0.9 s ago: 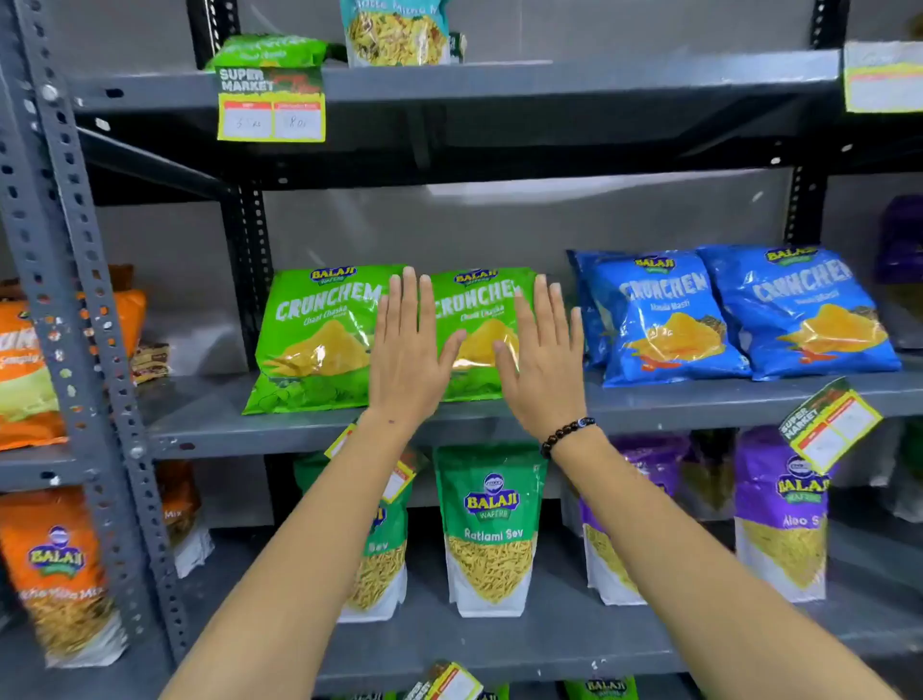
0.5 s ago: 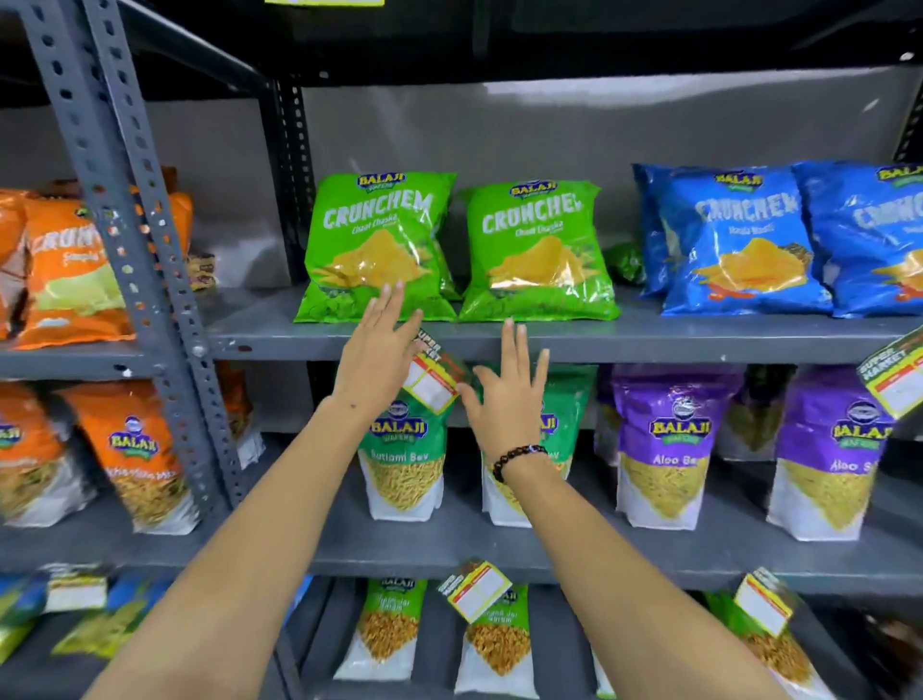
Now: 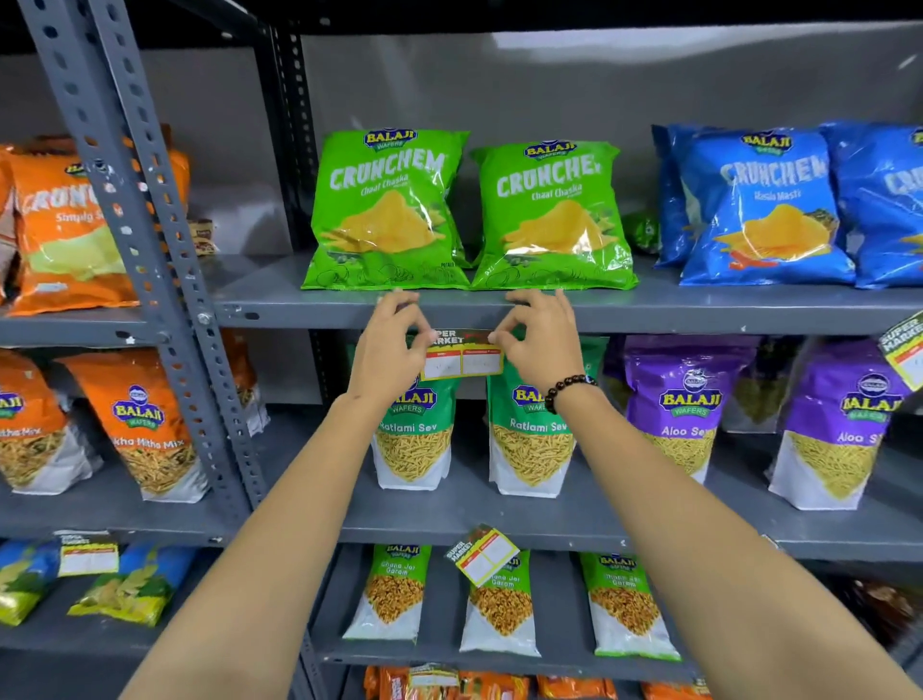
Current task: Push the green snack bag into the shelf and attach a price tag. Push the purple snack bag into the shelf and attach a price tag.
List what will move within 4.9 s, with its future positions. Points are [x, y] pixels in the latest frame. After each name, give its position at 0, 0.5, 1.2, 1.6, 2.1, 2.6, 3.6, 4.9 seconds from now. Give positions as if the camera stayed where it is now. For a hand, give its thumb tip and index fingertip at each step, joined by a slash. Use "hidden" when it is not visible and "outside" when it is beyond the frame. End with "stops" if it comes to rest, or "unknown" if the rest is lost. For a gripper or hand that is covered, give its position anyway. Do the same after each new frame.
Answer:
yellow supermarket price tag: [461, 354] [463, 333] stops
yellow supermarket price tag: [483, 554] [483, 554] [483, 554] [483, 554] [483, 554] [459, 555] [470, 552] [462, 553]
yellow supermarket price tag: [763, 564] [763, 564] [763, 564] [763, 564] [763, 564] [763, 564] [763, 564] [792, 567]
left hand: [432, 334]/[426, 341] [430, 299]/[425, 312] [459, 336]/[410, 290] [452, 564]/[429, 538] [449, 563]/[441, 568] [427, 554]/[427, 555] [454, 536]/[429, 508] [751, 548]/[759, 554]
right hand: [493, 328]/[499, 336] [490, 310]/[497, 322] [479, 345]/[511, 300] [499, 544]/[494, 518] [496, 555]/[492, 538] [491, 556]/[495, 557] [478, 531]/[494, 509] [810, 560]/[809, 567]

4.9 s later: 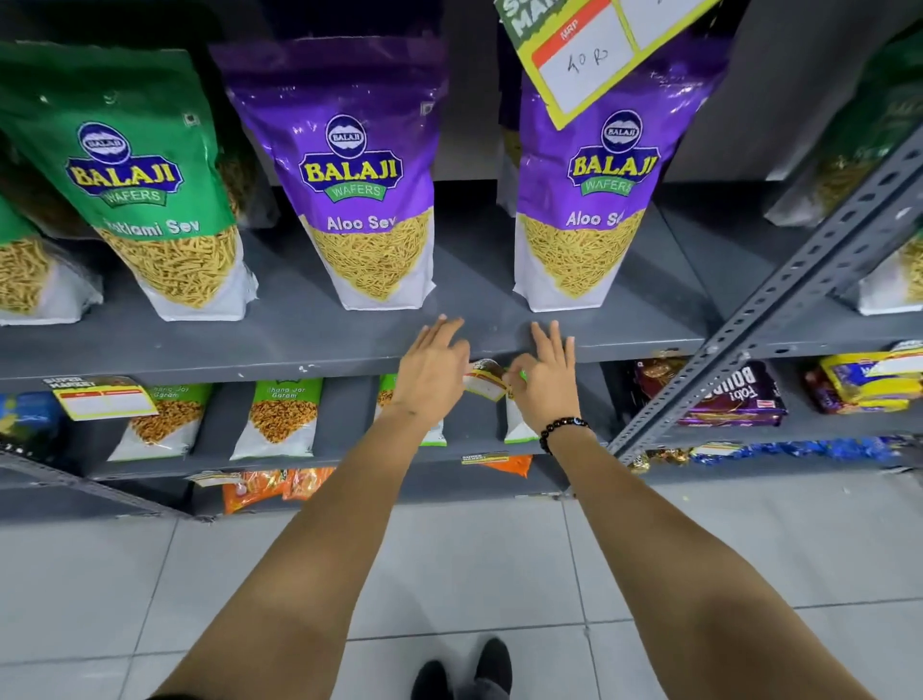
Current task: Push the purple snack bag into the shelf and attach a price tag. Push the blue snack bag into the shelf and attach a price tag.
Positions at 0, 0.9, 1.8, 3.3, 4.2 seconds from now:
yellow supermarket price tag: [486, 381] [494, 373] [498, 412] stops
yellow supermarket price tag: [598, 36] [598, 36] [598, 36] [532, 26] [544, 3]
left hand: [447, 364]/[452, 370] [456, 359]/[452, 352] [506, 148]/[426, 60] outside outside
right hand: [518, 369]/[517, 377] [519, 356]/[524, 351] [608, 123]/[669, 39] outside outside

